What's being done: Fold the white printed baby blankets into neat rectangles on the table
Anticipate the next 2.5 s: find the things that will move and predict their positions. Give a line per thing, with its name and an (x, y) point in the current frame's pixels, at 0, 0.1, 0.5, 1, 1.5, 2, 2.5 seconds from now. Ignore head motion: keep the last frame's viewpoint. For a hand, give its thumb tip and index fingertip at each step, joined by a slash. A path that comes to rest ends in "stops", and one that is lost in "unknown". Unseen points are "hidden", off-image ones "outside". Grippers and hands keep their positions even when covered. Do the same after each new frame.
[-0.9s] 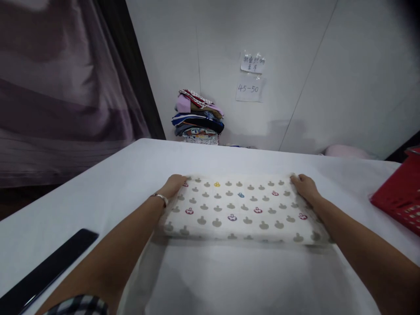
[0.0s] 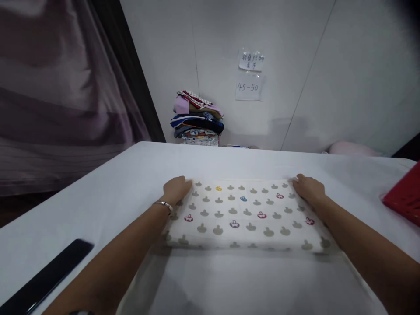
left hand: (189, 182)/(185, 184) (192, 180)/(190, 176) (222, 184)/(222, 183) (221, 180)/(219, 180) (222, 179)/(218, 182) (220, 180)/(216, 183) (221, 184)/(217, 185)
right hand: (295, 180)/(297, 180) (289, 178)/(285, 173) (264, 184)/(259, 182) (263, 180)/(261, 179) (264, 182)/(266, 181) (272, 180)/(278, 183) (274, 182)/(281, 182)

